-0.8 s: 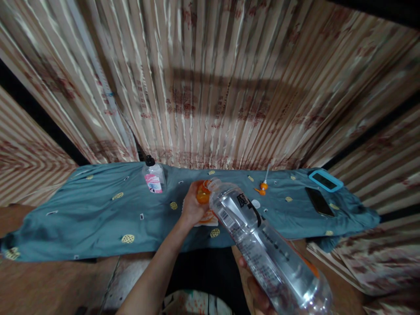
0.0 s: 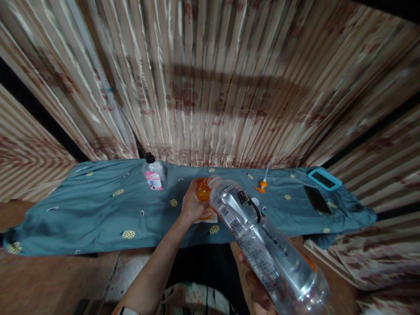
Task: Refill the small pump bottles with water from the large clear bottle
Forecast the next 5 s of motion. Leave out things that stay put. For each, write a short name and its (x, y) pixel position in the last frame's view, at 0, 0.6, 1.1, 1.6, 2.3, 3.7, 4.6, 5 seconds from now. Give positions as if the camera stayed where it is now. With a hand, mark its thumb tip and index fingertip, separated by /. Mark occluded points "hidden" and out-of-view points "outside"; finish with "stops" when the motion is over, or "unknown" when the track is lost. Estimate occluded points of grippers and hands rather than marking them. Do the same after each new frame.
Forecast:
right hand: (299, 254)/(261, 238) (302, 258)/(259, 242) (304, 258)/(263, 239) (302, 254)/(264, 239) (297, 256)/(258, 244) (283, 272)/(266, 253) (286, 269)/(266, 253) (283, 271)/(266, 255)

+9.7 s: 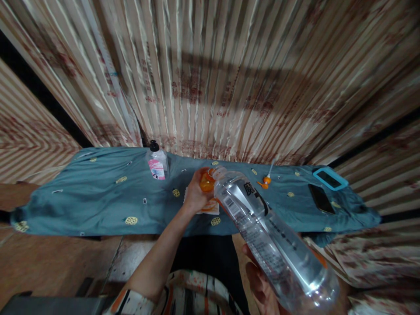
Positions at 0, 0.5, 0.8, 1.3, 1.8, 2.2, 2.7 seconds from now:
right hand: (287, 264)/(267, 240) (284, 266)/(266, 246) (286, 264)/(267, 240) (285, 264)/(268, 243) (287, 263)/(269, 241) (283, 263)/(266, 246) (284, 261)/(266, 249)

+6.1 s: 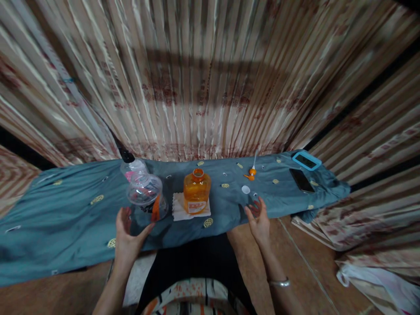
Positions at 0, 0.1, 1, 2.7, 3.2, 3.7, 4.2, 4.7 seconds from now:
orange pump head with tube: (251, 173) (251, 173) (252, 172) (256, 132) (199, 167) stops
left hand: (154, 220)/(125, 205) (147, 230)/(124, 217) (186, 238)/(180, 220) (204, 196)/(194, 178) stops
right hand: (244, 205)/(256, 197) (245, 199)/(258, 191) (251, 167)/(252, 171) (251, 136)/(250, 135) (202, 168)/(199, 167) (208, 174)/(204, 147) (193, 182)/(193, 173) (187, 179)/(196, 170)

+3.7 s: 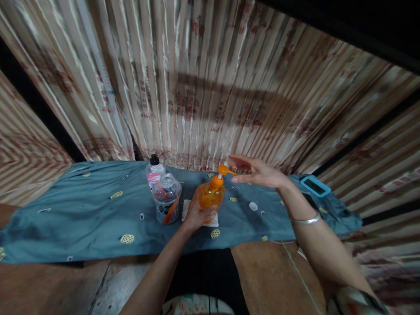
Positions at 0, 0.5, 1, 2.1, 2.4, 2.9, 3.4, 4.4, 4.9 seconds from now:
right hand: (227, 183)/(222, 160) (212, 189)/(210, 181) (207, 185)/(213, 179) (212, 190)/(211, 184) (213, 191)/(209, 184) (211, 193)/(209, 186) (208, 187)/(212, 179) (214, 187)/(208, 181) (213, 190)/(209, 183)

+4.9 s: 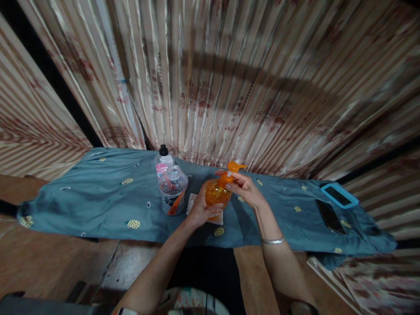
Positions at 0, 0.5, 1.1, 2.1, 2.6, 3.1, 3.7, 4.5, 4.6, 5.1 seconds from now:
right hand: (221, 187)/(217, 178) (217, 182)/(221, 176) (217, 185)/(223, 172) (218, 186)/(218, 180) (219, 177)/(223, 174) (219, 181)/(219, 177) (219, 186)/(216, 176) (214, 186)/(224, 172) (219, 187)/(223, 171) (217, 180)/(226, 176)

